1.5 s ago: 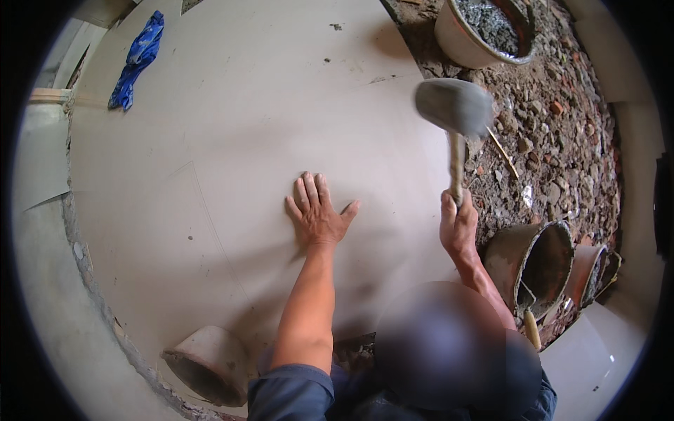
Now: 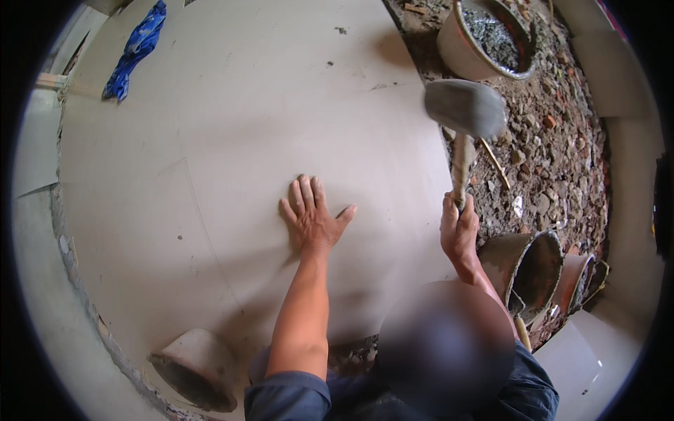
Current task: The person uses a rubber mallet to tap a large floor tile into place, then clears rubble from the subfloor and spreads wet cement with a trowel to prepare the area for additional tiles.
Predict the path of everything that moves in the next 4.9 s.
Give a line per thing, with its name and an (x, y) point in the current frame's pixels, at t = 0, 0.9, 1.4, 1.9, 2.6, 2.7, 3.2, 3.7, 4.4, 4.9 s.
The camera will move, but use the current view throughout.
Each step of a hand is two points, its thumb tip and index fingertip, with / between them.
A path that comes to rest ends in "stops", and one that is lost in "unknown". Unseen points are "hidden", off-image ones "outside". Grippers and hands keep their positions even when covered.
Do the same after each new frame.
rubber mallet with wooden handle: (463, 137) (404, 149) (413, 151) (369, 131) (319, 161) (324, 155) (343, 180) (404, 142) (411, 189) (402, 192)
right hand: (440, 196)/(445, 199) (400, 200)/(410, 204) (420, 199)/(425, 200) (391, 206)/(397, 198) (347, 204)/(363, 206) (357, 206)/(372, 209) (371, 225)/(386, 229) (396, 208)/(404, 212) (414, 241)/(420, 247) (402, 235)/(411, 246)

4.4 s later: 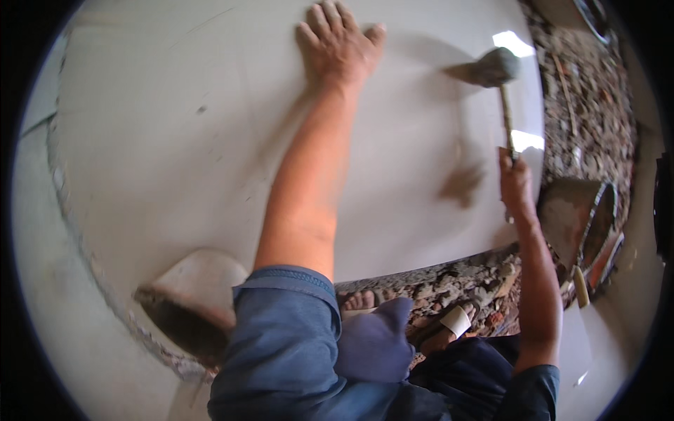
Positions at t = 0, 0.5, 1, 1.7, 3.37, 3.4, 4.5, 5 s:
rubber mallet with wooden handle: (503, 97) (502, 93) (500, 194) (467, 147) (496, 208) (497, 201) (480, 120) (582, 107)
left hand: (375, 27)/(336, 5) (359, 165)/(302, 153) (349, 158)/(301, 148) (348, 159)/(297, 151) (425, 204)/(431, 159) (424, 203)/(429, 157) (414, 162)/(384, 112) (449, 106)/(427, 57)
right hand: (501, 153)/(502, 164) (492, 142)/(493, 160) (464, 237)/(460, 233) (450, 216)/(455, 222) (476, 256)/(475, 260) (475, 256)/(474, 259) (469, 187)/(468, 195) (533, 164)/(526, 167)

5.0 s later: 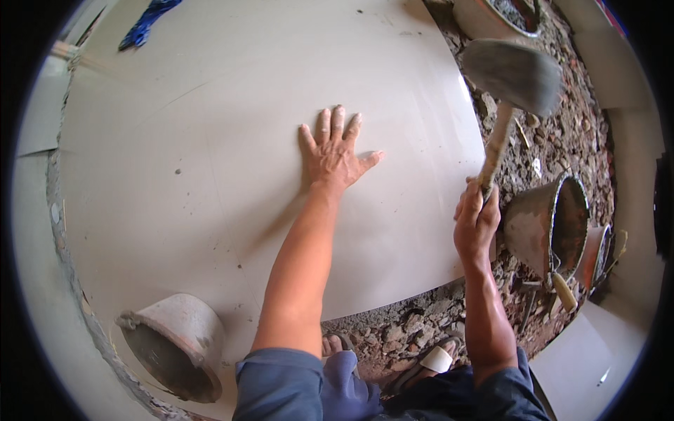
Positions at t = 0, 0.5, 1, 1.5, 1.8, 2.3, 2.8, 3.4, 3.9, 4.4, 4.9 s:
rubber mallet with wooden handle: (505, 109) (459, 109) (485, 135) (487, 140) (452, 180) (471, 231) (456, 217) (430, 182) (376, 143) (399, 216) (314, 130)
right hand: (465, 184)/(463, 189) (445, 175)/(450, 188) (472, 205)/(472, 217) (469, 186)/(466, 202) (447, 232)/(452, 243) (451, 291)/(451, 293) (442, 270)/(443, 275) (417, 239)/(421, 249) (388, 215)/(399, 224) (403, 267)/(411, 273) (339, 213)/(353, 219)

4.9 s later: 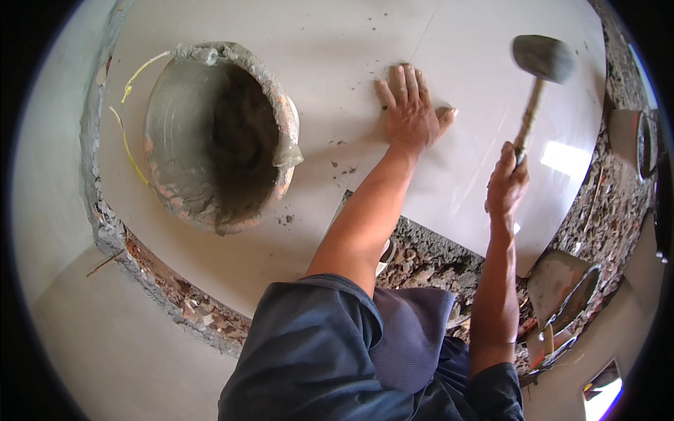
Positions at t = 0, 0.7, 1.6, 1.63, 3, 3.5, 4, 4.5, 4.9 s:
rubber mallet with wooden handle: (538, 86) (527, 181) (542, 217) (545, 240) (536, 242) (485, 224) (548, 224) (612, 184) (617, 150)
left hand: (453, 111)/(416, 70) (461, 110)/(429, 69) (469, 113)/(445, 71) (469, 112)/(445, 71) (416, 111)/(413, 76) (525, 161)/(538, 136) unknown
right hand: (504, 146)/(498, 159) (499, 224)/(489, 233) (499, 255)/(492, 258) (494, 259)/(487, 263) (498, 271)/(488, 274) (460, 262)/(455, 271) (530, 256)/(523, 259) (572, 208)/(561, 214) (593, 156)/(580, 162)

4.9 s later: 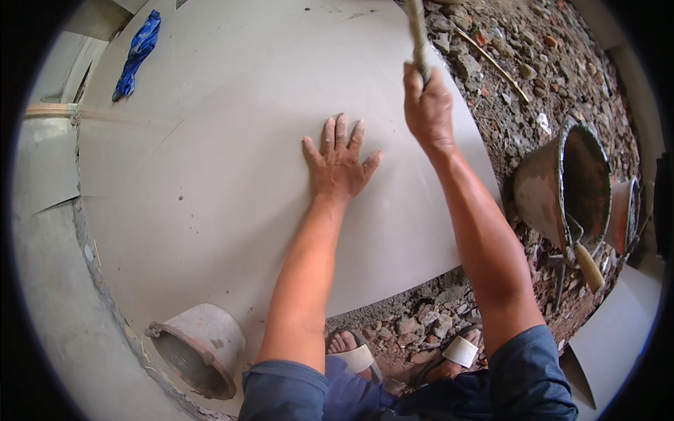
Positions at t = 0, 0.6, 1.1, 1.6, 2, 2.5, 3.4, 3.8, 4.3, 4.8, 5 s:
rubber mallet with wooden handle: (415, 15) (450, 24) (479, 156) (465, 203) (442, 170) (414, 56) (402, 118) (406, 182) (339, 106) (416, 209) (399, 224)
left hand: (377, 153)/(357, 121) (379, 153)/(359, 123) (380, 161)/(354, 118) (378, 158)/(349, 115) (334, 130)/(303, 103) (314, 123)/(281, 100) (318, 122)/(282, 100) (263, 183)/(223, 182) unknown
right hand: (403, 71)/(413, 89) (438, 111)/(441, 119) (466, 230)/(470, 237) (448, 254)/(454, 258) (443, 235)/(449, 245) (411, 143)/(423, 156) (413, 187)/(424, 195) (417, 250)/(426, 259) (356, 191)/(372, 198) (422, 273)/(428, 282) (410, 280)/(419, 289)

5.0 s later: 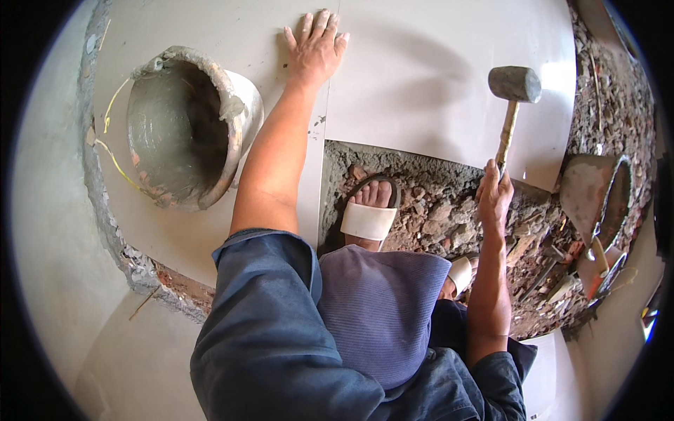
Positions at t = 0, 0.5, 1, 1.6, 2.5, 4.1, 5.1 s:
rubber mallet with wooden handle: (512, 108) (508, 49) (519, 27) (577, 74) (585, 80) (544, 44) (506, 49)
left hand: (347, 37)/(333, 14) (430, 23)/outside (432, 26)/outside (502, 71)/(492, 26) (499, 65)/(490, 22) (494, 62)/(478, 12) (195, 420)/(188, 397)
right hand: (492, 160)/(485, 177) (498, 120)/(492, 137) (500, 79)/(498, 98) (541, 126)/(538, 135) (564, 114)/(555, 127) (534, 85)/(535, 105) outside

